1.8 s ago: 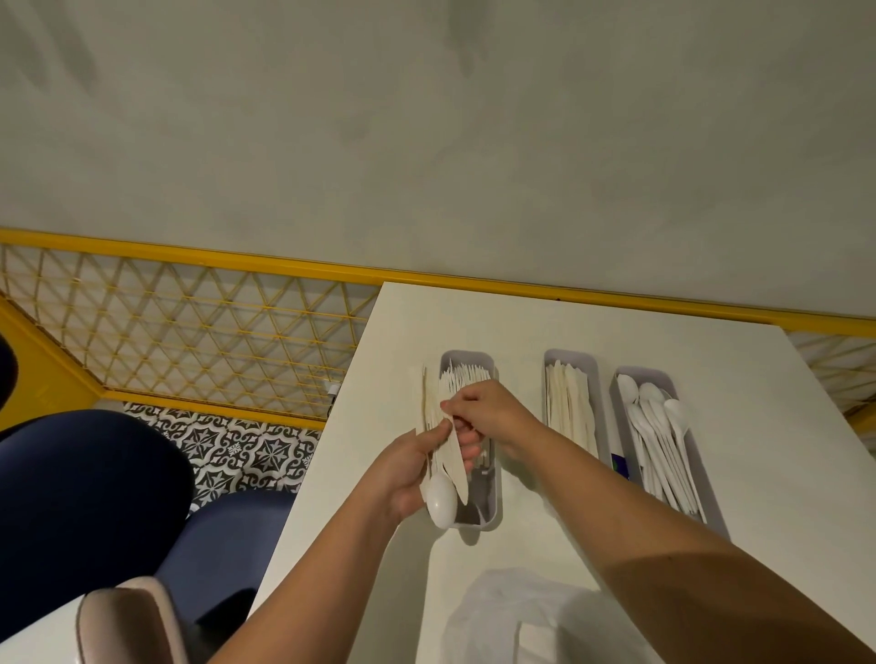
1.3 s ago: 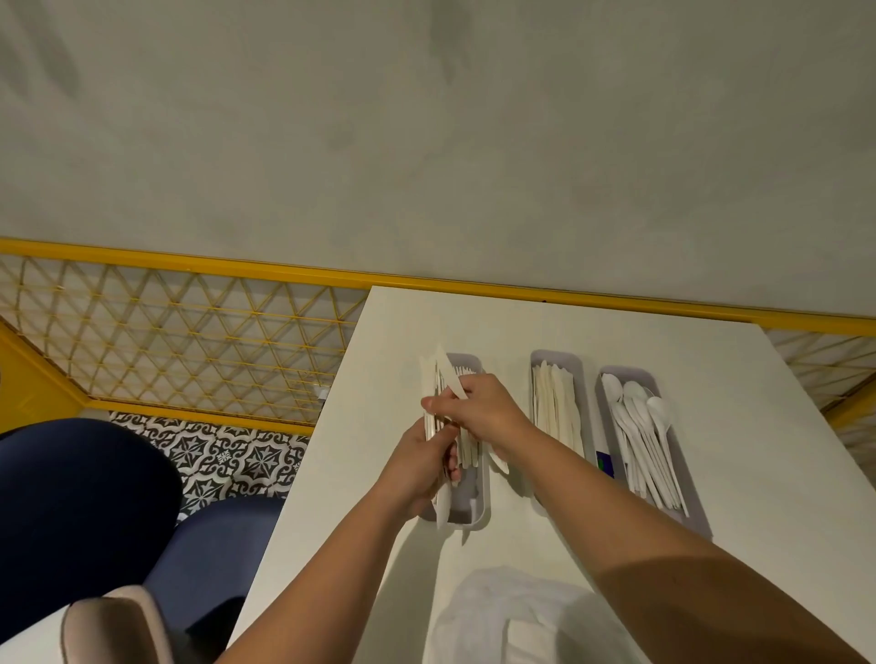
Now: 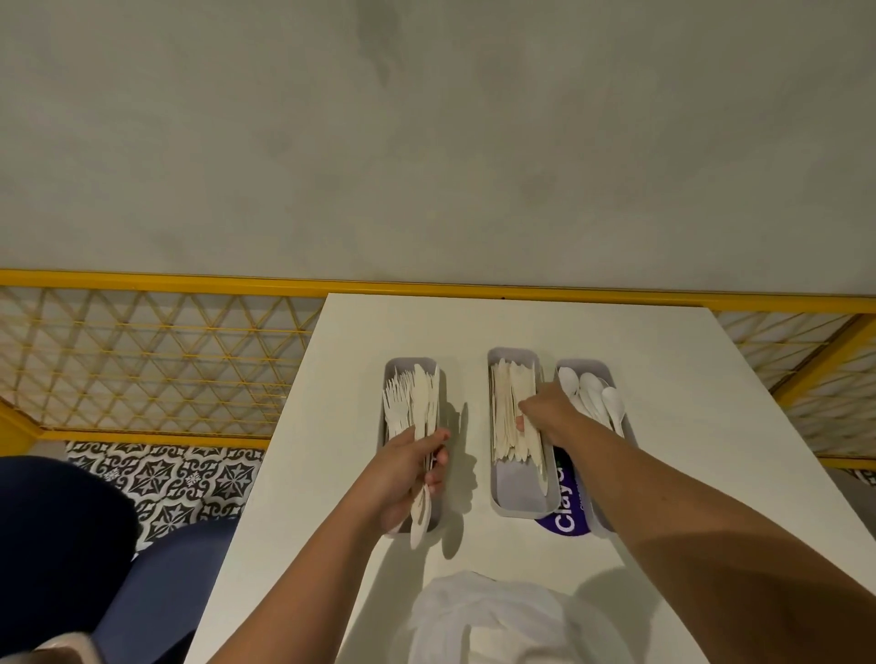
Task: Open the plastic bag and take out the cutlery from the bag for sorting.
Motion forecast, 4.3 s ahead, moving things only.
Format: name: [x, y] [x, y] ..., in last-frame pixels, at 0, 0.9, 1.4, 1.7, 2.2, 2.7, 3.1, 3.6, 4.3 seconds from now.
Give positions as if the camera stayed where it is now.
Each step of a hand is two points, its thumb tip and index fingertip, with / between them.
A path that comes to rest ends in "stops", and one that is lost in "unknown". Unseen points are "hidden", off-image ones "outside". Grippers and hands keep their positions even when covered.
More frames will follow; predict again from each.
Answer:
bunch of disposable knives and spoon: [423, 445] [440, 453] [453, 454] [455, 452] [461, 450] [488, 443] hidden hidden hidden
white plastic spoon: [420, 500] [442, 510] [454, 517] [459, 512] [473, 505] [493, 497] [485, 473] [502, 459] [625, 465]
cream disposable knife: hidden [463, 410] [495, 378] [501, 373] hidden hidden hidden hidden hidden
left hand: [445, 434]/[450, 437] [460, 429]/[482, 424] [470, 432]/[474, 446] [453, 416]/[476, 443] [455, 421]/[488, 428] [485, 429]/[501, 428] [474, 423]/[486, 419] [494, 414]/[505, 414] [623, 490]/[647, 470]
right hand: [525, 409]/[517, 412] [464, 390]/[457, 402] [479, 354]/[472, 375] [485, 366]/[470, 362] [460, 446]/[451, 433] [495, 424]/[502, 376] [526, 435]/[535, 405] [537, 430]/[531, 407] [603, 446]/[600, 453]

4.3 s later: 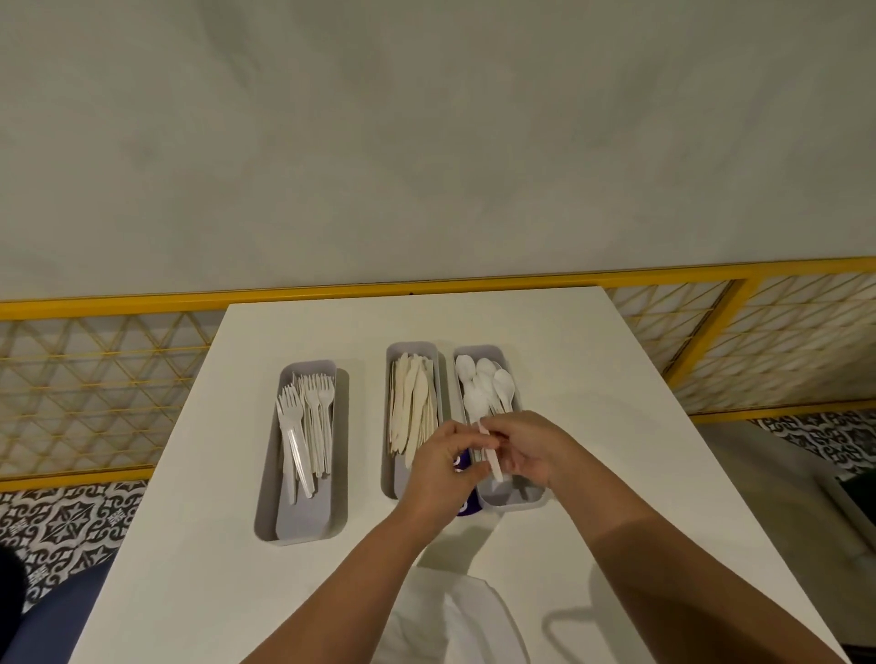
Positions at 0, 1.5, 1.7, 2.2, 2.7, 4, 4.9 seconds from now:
white plastic bag: [449, 620] outside [421, 661] [407, 643] [408, 627] [406, 641] [406, 641]
bunch of mixed disposable cutlery: hidden outside outside outside outside [460, 586] [388, 583]
left hand: [489, 464]/[505, 442] [378, 641]/[371, 619] outside/[356, 604] outside/[344, 591] [304, 635]/[336, 588] [367, 581]/[361, 568] [396, 478]/[416, 494]
right hand: [477, 425]/[472, 432] [385, 644]/[373, 637] outside/[367, 655] outside/[401, 642] outside [453, 491]/[446, 498] [403, 502]/[397, 525]

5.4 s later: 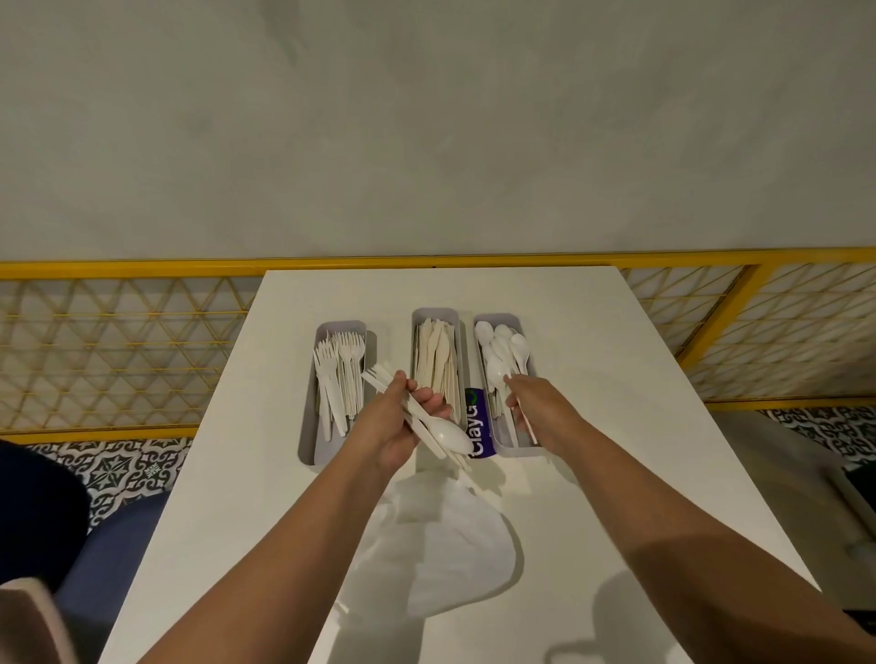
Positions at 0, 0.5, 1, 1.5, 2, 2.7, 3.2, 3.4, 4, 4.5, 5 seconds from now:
bunch of mixed disposable cutlery: [422, 418] [419, 399] [418, 388] [417, 383] [428, 386] [408, 389] [347, 408] [309, 413] [250, 398] [276, 387] [306, 386]
white plastic spoon: [515, 383] [499, 374] hidden hidden hidden hidden hidden hidden hidden hidden hidden
white plastic spoon: [441, 429] [433, 416] [435, 408] [459, 380] [518, 366] hidden hidden hidden hidden hidden hidden
white plastic fork: hidden hidden hidden [434, 392] [437, 407] [421, 402] [372, 375] [355, 349] [349, 379] [345, 371] [345, 371]
cream disposable knife: hidden hidden hidden hidden hidden hidden hidden hidden [276, 401] [300, 398] [432, 364]
left hand: [407, 374]/[416, 390] [397, 367]/[407, 378] [403, 364]/[411, 373] [390, 362]/[400, 367] [402, 365]/[411, 374] [386, 372]/[399, 380] [329, 382]/[347, 385] [305, 389]/[312, 395] [286, 383]/[299, 376] [300, 369]/[315, 364] [328, 370]/[346, 373]
right hand: [511, 386]/[505, 395] [505, 397]/[509, 383] [439, 418]/[442, 404] [480, 377]/[472, 374] [523, 338]/[515, 341] [427, 409]/[427, 404] [397, 387]/[393, 382] [382, 350]/[379, 348] [349, 352]/[350, 359] [303, 396]/[305, 403] [433, 365]/[435, 369]

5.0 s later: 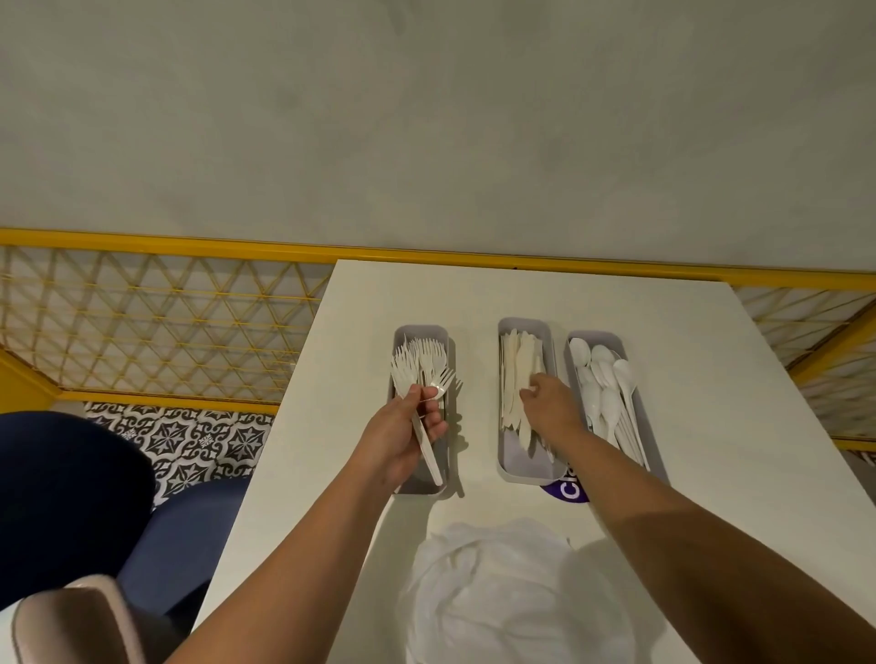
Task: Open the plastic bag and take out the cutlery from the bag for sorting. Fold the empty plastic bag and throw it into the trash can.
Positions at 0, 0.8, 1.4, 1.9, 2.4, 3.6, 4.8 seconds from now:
white plastic bag: [509, 596] [509, 596] [509, 596] [509, 596] [511, 594] [499, 554] [459, 495]
white plastic fork: [438, 393] [437, 391] [423, 394] [420, 406] [420, 406] hidden hidden
left hand: [417, 387]/[439, 394] [413, 385]/[429, 402] [398, 420]/[388, 429] [408, 422]/[400, 419] [472, 554]/[443, 536] [394, 558]/[447, 561] [417, 474]/[421, 477]
right hand: [528, 388]/[527, 391] [414, 425]/[417, 415] [434, 424]/[424, 411] [436, 425]/[428, 418] [517, 584]/[505, 494] [594, 508]/[609, 532] [521, 596]/[490, 578]

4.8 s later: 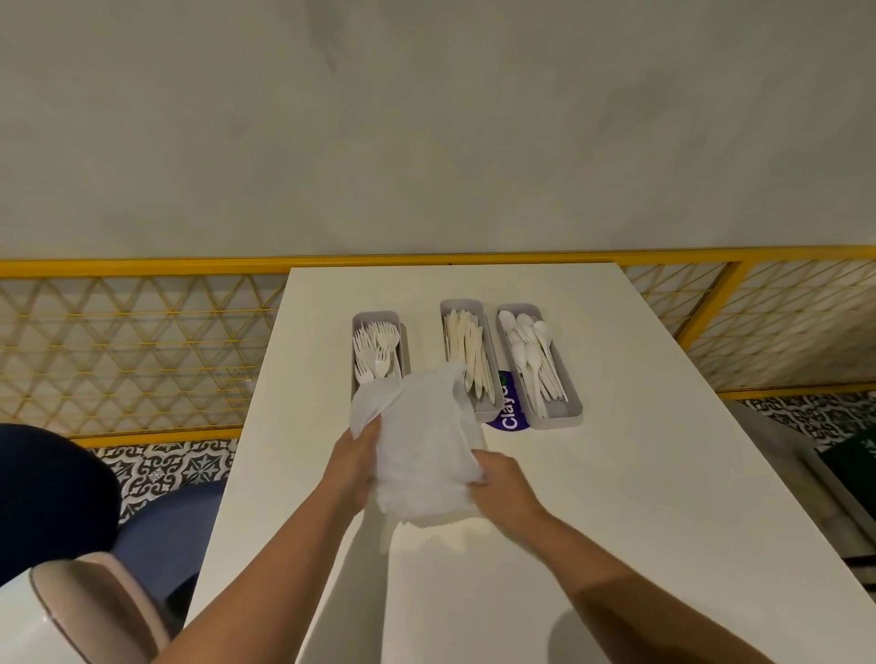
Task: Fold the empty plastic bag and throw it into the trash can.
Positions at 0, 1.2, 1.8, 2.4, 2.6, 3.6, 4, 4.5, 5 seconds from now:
white plastic bag: [422, 445] [410, 511] [445, 509] [465, 528] [476, 547] [459, 513] [451, 521] [478, 503] [502, 496]
left hand: [386, 406]/[389, 416] [330, 472]/[356, 490] [373, 481]/[360, 467] [418, 604]/[424, 604] [424, 623]/[422, 549] [371, 525]/[369, 502] [463, 535]/[432, 506] [484, 512]/[421, 417] [513, 525]/[489, 464]
right hand: [477, 489]/[452, 481] [427, 473]/[456, 448] [464, 405]/[464, 396] [549, 579]/[531, 546] [558, 568]/[519, 533] [509, 468]/[528, 468] [486, 475]/[515, 471] [483, 481]/[458, 466] [479, 375]/[465, 402]

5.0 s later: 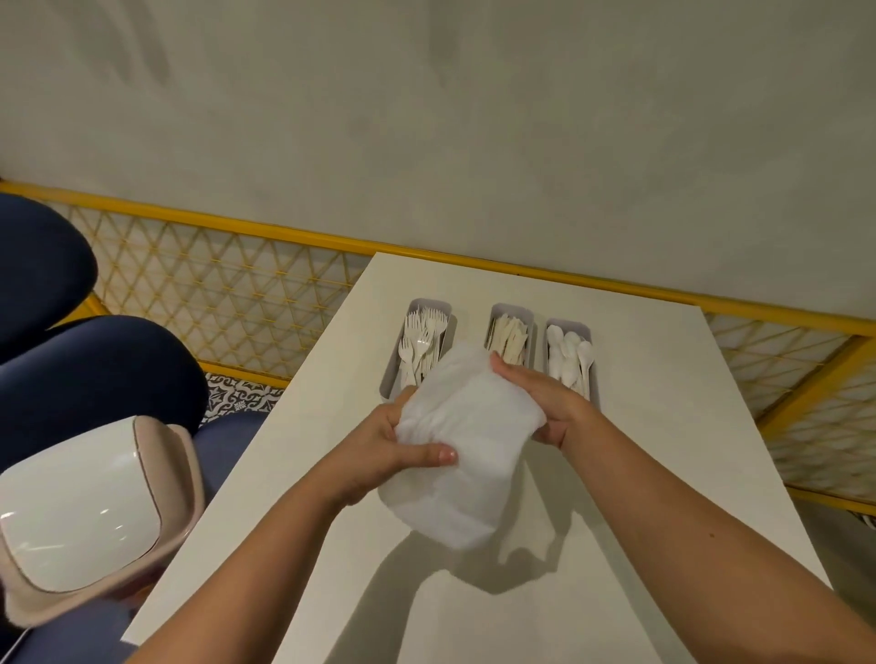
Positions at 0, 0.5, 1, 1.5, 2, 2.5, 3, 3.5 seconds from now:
white plastic bag: [458, 445] [415, 435] [318, 404] [119, 425] [91, 471] [79, 541] [128, 508] hidden
white trash can swing lid: [79, 507] [79, 507] [79, 507] [79, 507] [79, 507] [79, 507] [78, 457] [77, 492]
left hand: [457, 468]/[462, 423] [417, 391]/[389, 394] [302, 418]/[287, 377] outside [96, 498]/[97, 484] [67, 532]/[68, 525] [142, 534]/[130, 521] [125, 520]/[118, 532]
right hand: [483, 353]/[465, 373] [460, 354]/[417, 385] [341, 411]/[327, 388] [196, 401]/[158, 409] [45, 457]/[66, 440] [110, 504]/[97, 502] [123, 477]/[106, 474] [182, 449]/[175, 448]

